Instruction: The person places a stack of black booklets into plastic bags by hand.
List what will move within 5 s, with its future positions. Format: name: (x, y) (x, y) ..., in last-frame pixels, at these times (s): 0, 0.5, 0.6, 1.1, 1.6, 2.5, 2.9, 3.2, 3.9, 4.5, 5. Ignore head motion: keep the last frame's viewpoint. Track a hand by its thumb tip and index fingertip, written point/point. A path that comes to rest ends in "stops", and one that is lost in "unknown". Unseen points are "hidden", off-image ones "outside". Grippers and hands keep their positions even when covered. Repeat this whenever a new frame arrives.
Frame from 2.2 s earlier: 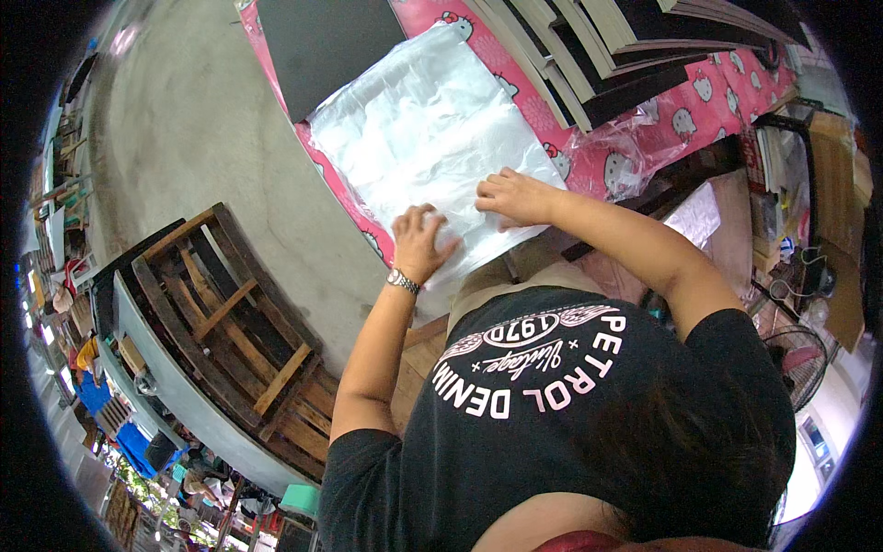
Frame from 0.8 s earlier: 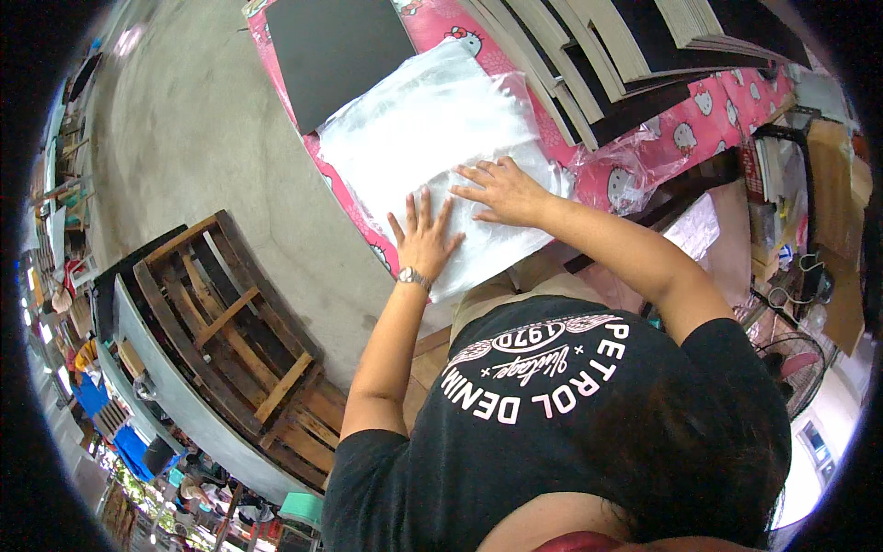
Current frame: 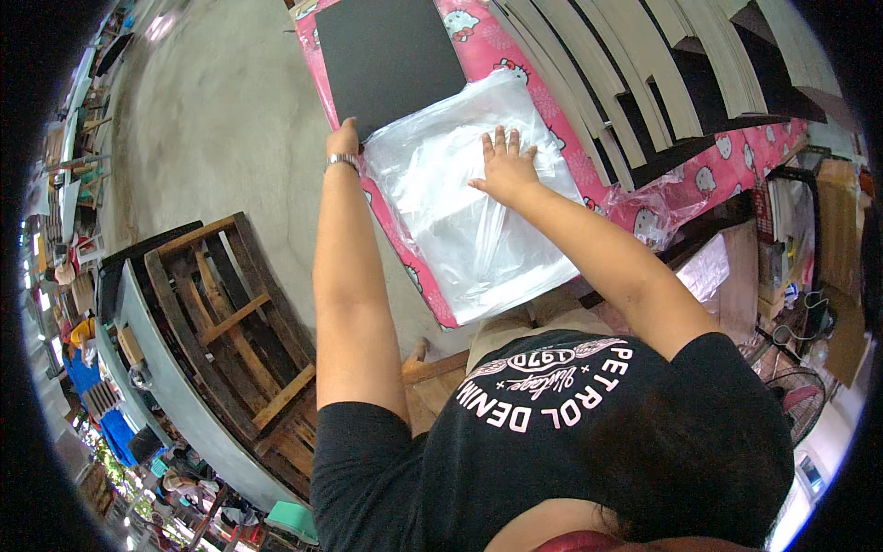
dark gray booklet bundle: (388, 58) (418, 33) (421, 24) (448, 76) (479, 101) stops
crumpled clear plastic wrapper: (648, 207) (648, 207) (648, 207) (648, 207) (648, 207) (718, 243) (698, 231) (692, 235) (699, 251) (696, 297) (688, 277)
sealed pack of plastic bags: (704, 268) (704, 268) (704, 268) (704, 268) (704, 268) (704, 268) (704, 268) (704, 268) (698, 287) (753, 326) (734, 289)
left hand: (351, 124)/(349, 133) (367, 65)/(377, 74) (371, 58)/(381, 64) (400, 137)/(404, 136) (525, 229)/(515, 193) (703, 207)/(703, 207) (682, 246)/(689, 248) (673, 248)/(683, 245) (690, 267)/(707, 251) (691, 283)/(703, 291) (670, 277)/(687, 273)
right hand: (475, 181)/(487, 134) (482, 181)/(494, 134) (483, 184)/(495, 136) (489, 168)/(501, 149) (629, 249)/(635, 233) (742, 267)/(731, 243) (710, 251)/(705, 243) (704, 237)/(700, 229) (702, 295)/(697, 295) (754, 339)/(756, 336) (722, 273)/(737, 267)

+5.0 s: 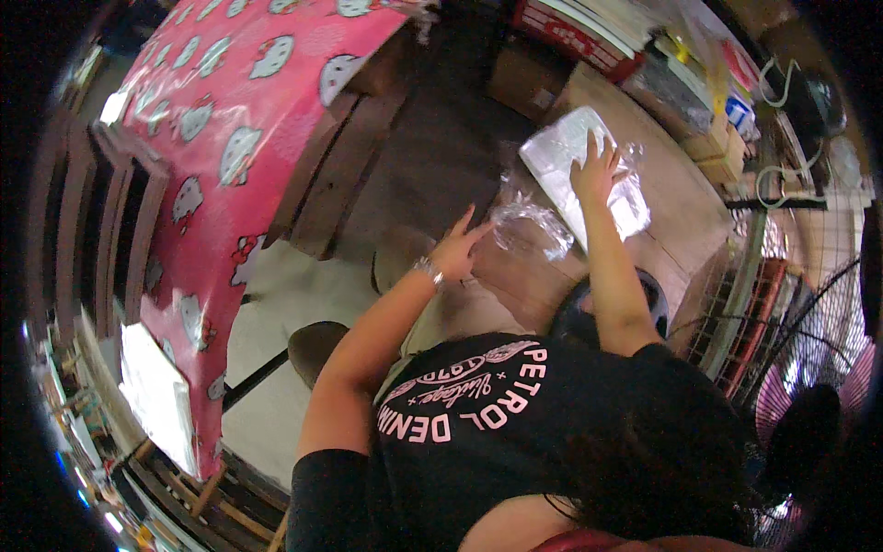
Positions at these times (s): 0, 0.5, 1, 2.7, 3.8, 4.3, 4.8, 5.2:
sealed pack of plastic bags: (585, 177) (556, 266) stops
stack of black booklets: hidden hidden hidden hidden hidden (72, 282) (84, 279) (90, 241)
left hand: (470, 253)/(493, 224) (342, 357)/(325, 336) (211, 400)/(185, 397) (200, 485)/(194, 477) unknown
right hand: (577, 164)/(592, 133) (483, 175)/(487, 143) (176, 191)/(142, 148) unknown

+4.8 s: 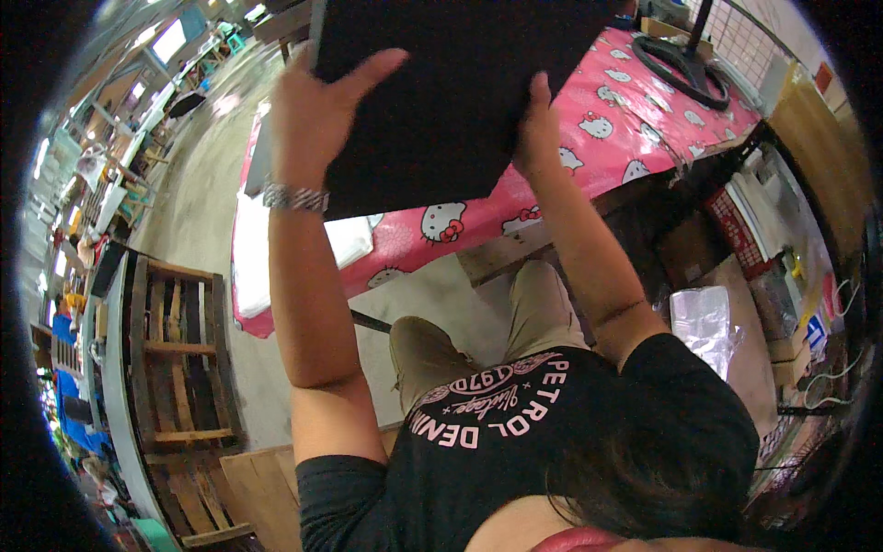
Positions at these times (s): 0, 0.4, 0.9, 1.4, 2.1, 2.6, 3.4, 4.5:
stack of black booklets: (435, 97) (466, 88) (375, 98) (338, 230) (452, 265) (438, 254) (397, 272) (412, 237)
clear plastic bag: hidden hidden hidden hidden hidden hidden (285, 235) (401, 302)
left hand: (393, 63)/(347, 59) (416, 73)/(361, 75) (381, 168)/(375, 154) (293, 295)/(326, 235) (408, 320)/(395, 279) (369, 318)/(359, 304) (226, 269)/(226, 267) (322, 318)/(350, 303)
right hand: (534, 73)/(509, 80) (542, 89)/(516, 84) (425, 54)/(472, 22) (471, 200)/(499, 115) (531, 243)/(514, 244) (508, 253)/(524, 224) (426, 239)/(411, 202) (458, 255)/(455, 252)

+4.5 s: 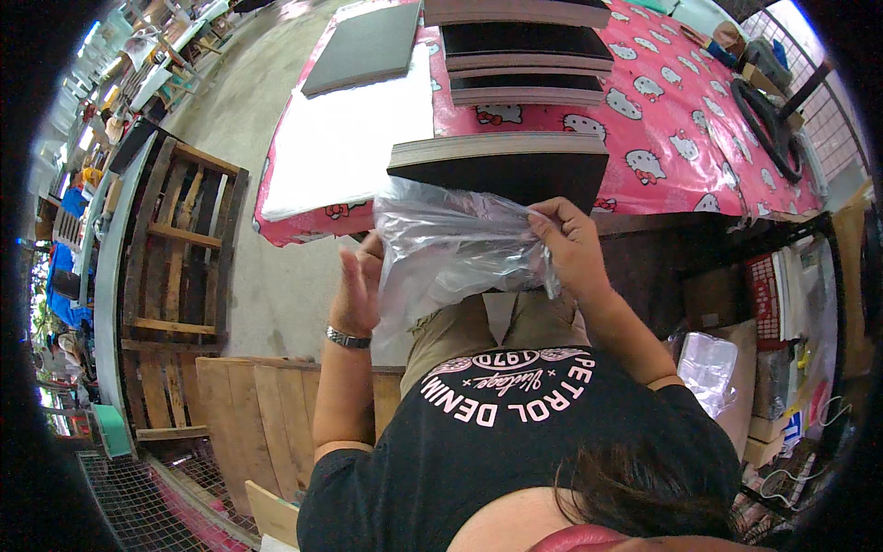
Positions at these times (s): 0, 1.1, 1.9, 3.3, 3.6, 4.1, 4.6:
clear plastic bag: (455, 248) (475, 259) (487, 258) (428, 319) (450, 287) (466, 262) (474, 285)
left hand: (363, 240)/(398, 232) (447, 234)/(452, 224) (466, 240)/(465, 231) (368, 291)/(399, 281) (405, 302)/(417, 289) (341, 237)/(362, 252) (365, 258)/(380, 262)
right hand: (531, 220)/(527, 216) (504, 229)/(499, 215) (504, 214)/(504, 222) (566, 333)/(547, 328) (566, 273)/(561, 270) (559, 273)/(548, 274) (575, 285)/(572, 278)

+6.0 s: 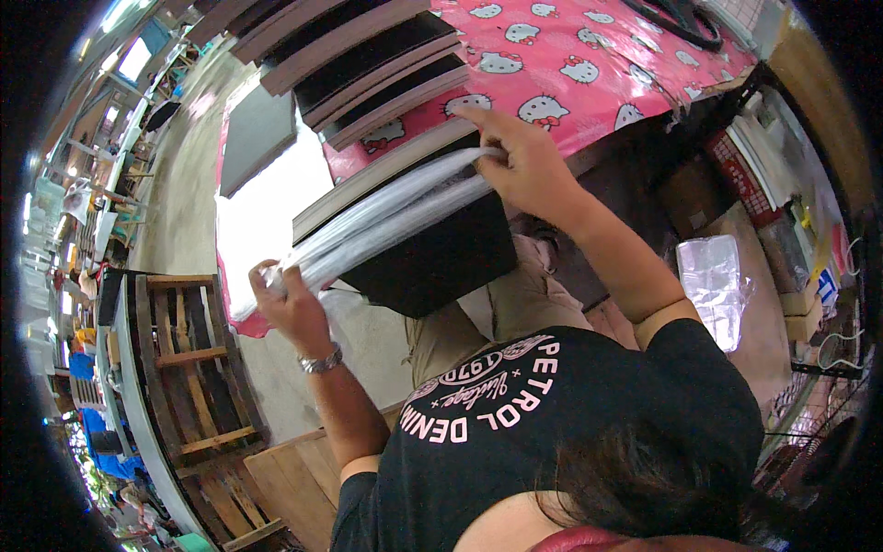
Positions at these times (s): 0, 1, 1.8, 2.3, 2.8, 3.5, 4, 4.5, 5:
clear plastic bag: (384, 221) (478, 383) (483, 352) (463, 354) stops
clear plastic bag: hidden hidden hidden (370, 269) (368, 278) (383, 275) (391, 288) (386, 293) (465, 250)
thin black booklet with white back: (425, 246) (467, 337) (483, 349) (461, 351) stops
left hand: (294, 272)/(284, 255) (375, 405)/(370, 415) (409, 320)/(409, 318) (408, 276)/(413, 249) (388, 271)/(355, 199) (409, 258)/(364, 213) (407, 264)/(361, 216) (340, 263)/(349, 259) (361, 337)/(358, 300)
right hand: (491, 164)/(466, 120) (577, 327)/(560, 312) (533, 258)/(528, 256) (412, 291)/(381, 220) (427, 245)/(401, 195) (423, 212)/(427, 216) (416, 236)/(418, 238) (446, 303)/(438, 298) (517, 170)/(503, 188)

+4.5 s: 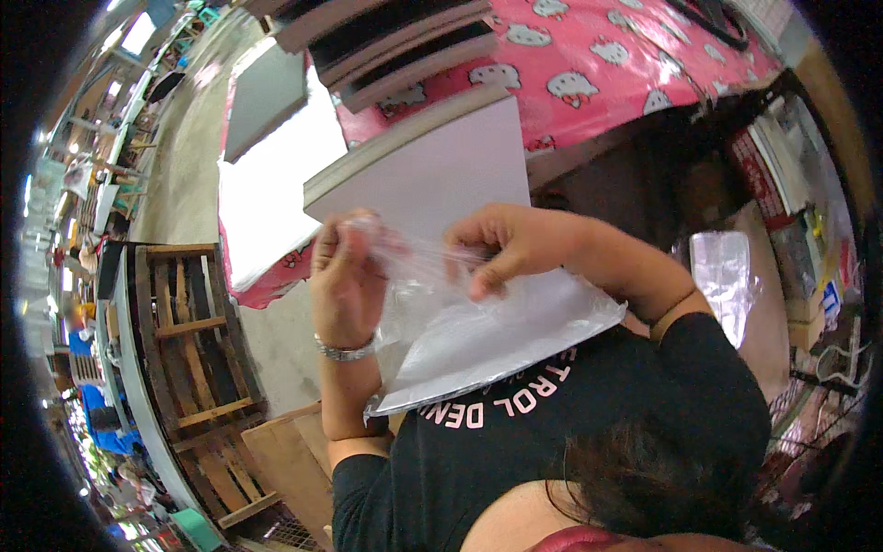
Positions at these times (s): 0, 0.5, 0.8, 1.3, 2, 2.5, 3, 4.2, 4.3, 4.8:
clear plastic bag: (414, 269) (500, 225) (476, 243) (483, 236) (427, 198) (478, 301) (505, 324) (474, 346) stops
thin black booklet: hidden hidden hidden hidden (433, 216) (479, 304) (505, 324) (475, 341) stops
left hand: (354, 233)/(365, 230) (372, 313)/(370, 273) (355, 302)/(364, 282) (396, 325)/(409, 308) (336, 261)/(299, 218) (376, 336)/(375, 345) (416, 302)/(420, 292) (280, 211)/(273, 210) (296, 216)/(284, 212) (298, 211)/(290, 209)
right hand: (472, 281)/(461, 275) (555, 143)/(537, 161) (544, 166)/(528, 176) (563, 138)/(538, 132) (553, 163)/(525, 123) (587, 238)/(569, 213) (546, 240)/(538, 234) (544, 220)/(530, 213) (536, 215)/(521, 208) (514, 222)/(497, 215)

